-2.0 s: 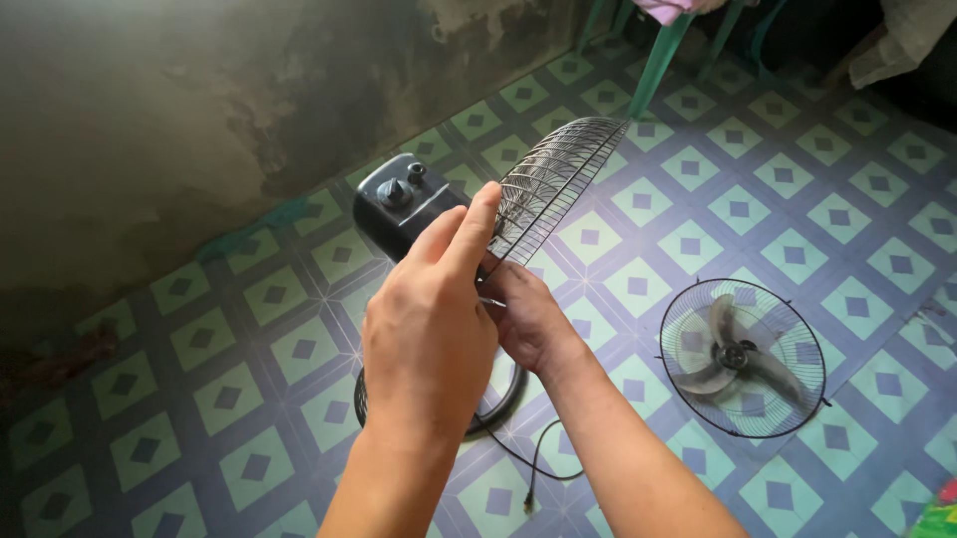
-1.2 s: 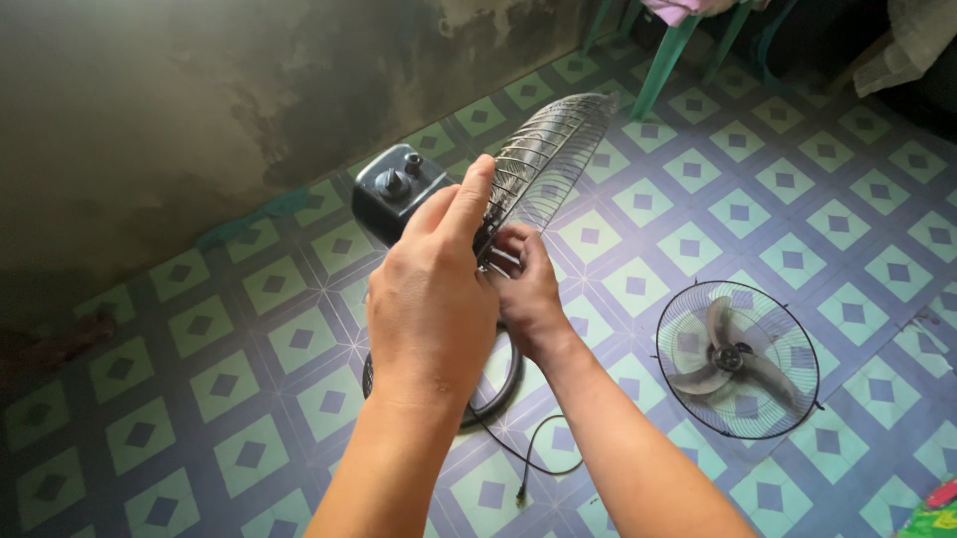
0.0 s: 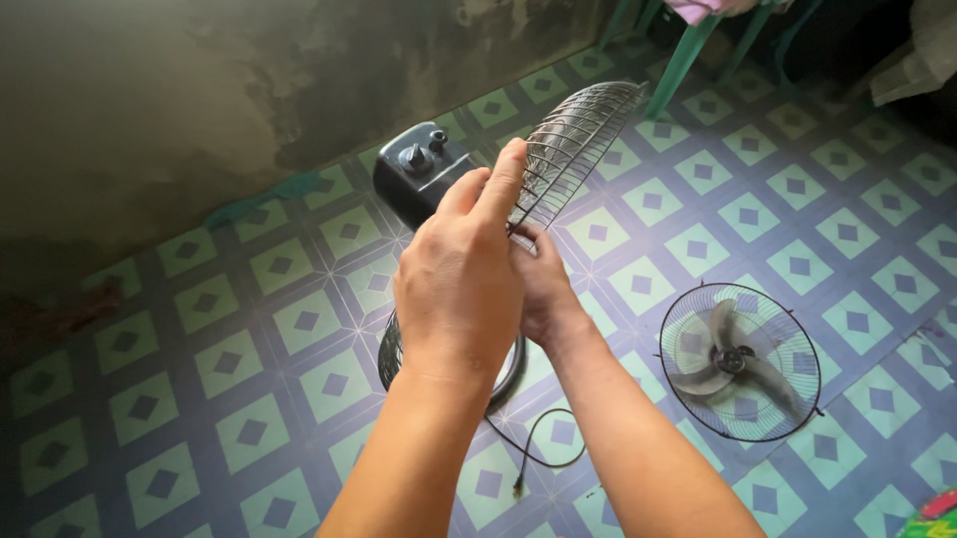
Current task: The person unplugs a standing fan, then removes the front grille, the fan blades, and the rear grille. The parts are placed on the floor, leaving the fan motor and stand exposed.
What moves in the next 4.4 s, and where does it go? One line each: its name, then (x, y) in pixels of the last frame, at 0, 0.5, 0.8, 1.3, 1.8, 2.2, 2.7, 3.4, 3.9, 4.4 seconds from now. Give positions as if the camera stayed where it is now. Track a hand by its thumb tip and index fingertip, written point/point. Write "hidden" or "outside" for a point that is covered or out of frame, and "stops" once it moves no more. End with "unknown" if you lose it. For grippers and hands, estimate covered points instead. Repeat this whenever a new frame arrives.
black wire rear fan grille: (511, 221) (509, 224) (515, 231) (519, 230) (522, 228) (517, 229) (518, 246) (550, 265) (659, 314) outside
black plastic grille lock nut: (520, 241) (517, 256) (515, 266) (516, 262) (517, 259) (517, 249) (516, 275) (551, 274) (639, 347) outside
left hand: (496, 234)/(513, 145) (486, 231)/(510, 147) (487, 248)/(513, 154) (482, 250)/(511, 161) (484, 261)/(514, 160) (489, 252)/(514, 160) (488, 261)/(516, 170) (509, 284)/(540, 199) (595, 357)/(663, 254) outside
right hand: (498, 235)/(486, 226) (499, 232)/(474, 228) (503, 231)/(488, 224) (491, 236)/(492, 226) (507, 221)/(482, 226) (488, 247)/(492, 230) (512, 230)/(497, 223) (520, 274)/(538, 261) (622, 351)/(636, 326) outside

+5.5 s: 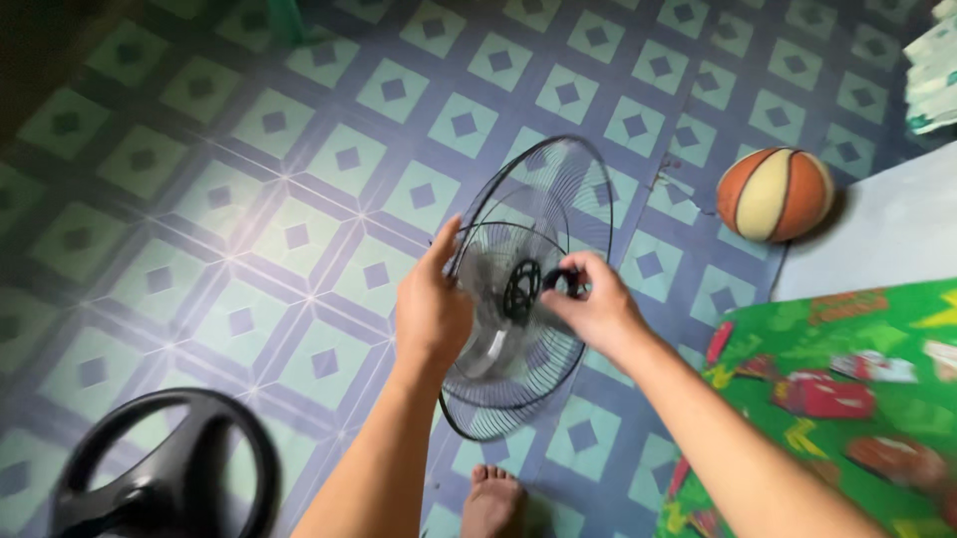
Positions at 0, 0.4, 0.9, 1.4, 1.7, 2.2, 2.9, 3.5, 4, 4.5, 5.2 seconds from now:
black wire rear fan grille: (523, 288) (503, 284) (495, 292) (478, 312) stops
black plastic grille lock nut: (562, 282) (523, 282) (529, 308) (553, 331) (553, 331) (553, 331) (553, 331) (553, 331) hidden hidden hidden
left hand: (446, 286)/(450, 217) (436, 292)/(430, 252) (411, 295)/(398, 263) (461, 273)/(448, 231) (523, 265)/(489, 187) unknown
right hand: (548, 299)/(565, 270) (512, 291)/(526, 270) (521, 318)/(530, 296) (600, 269)/(617, 233) (662, 194)/(676, 124) unknown

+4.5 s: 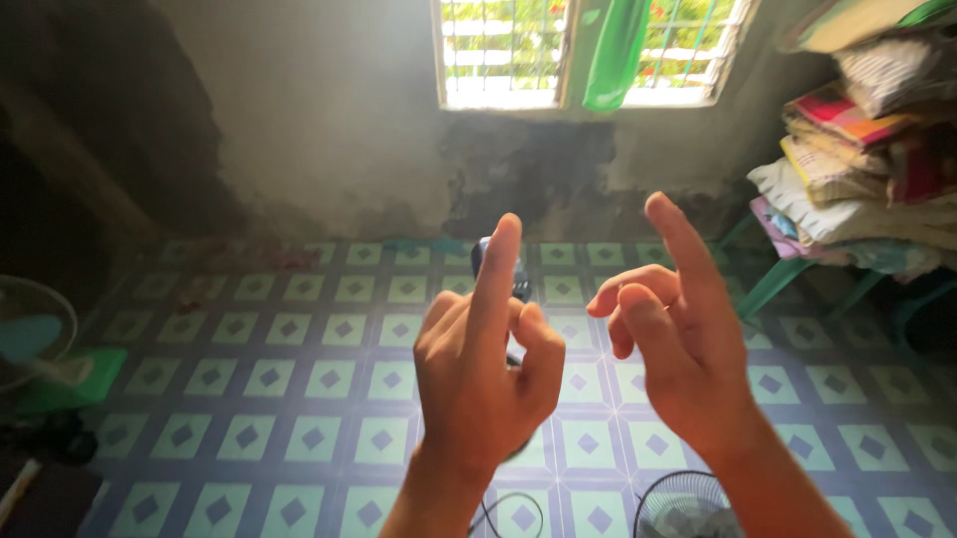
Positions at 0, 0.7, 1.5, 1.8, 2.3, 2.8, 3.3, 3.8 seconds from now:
left hand: (517, 325)/(497, 239) (515, 339)/(493, 306) (479, 323)/(449, 286) (363, 295)/(327, 271) (243, 272)/(208, 242) (411, 284)/(399, 243) (430, 296)/(416, 254) (402, 286)/(391, 268)
right hand: (626, 311)/(643, 225) (575, 335)/(567, 297) (524, 299)/(531, 282) (422, 265)/(432, 250) (279, 236)/(299, 214) (445, 268)/(473, 244) (462, 275)/(485, 250) (214, 271)/(201, 197)

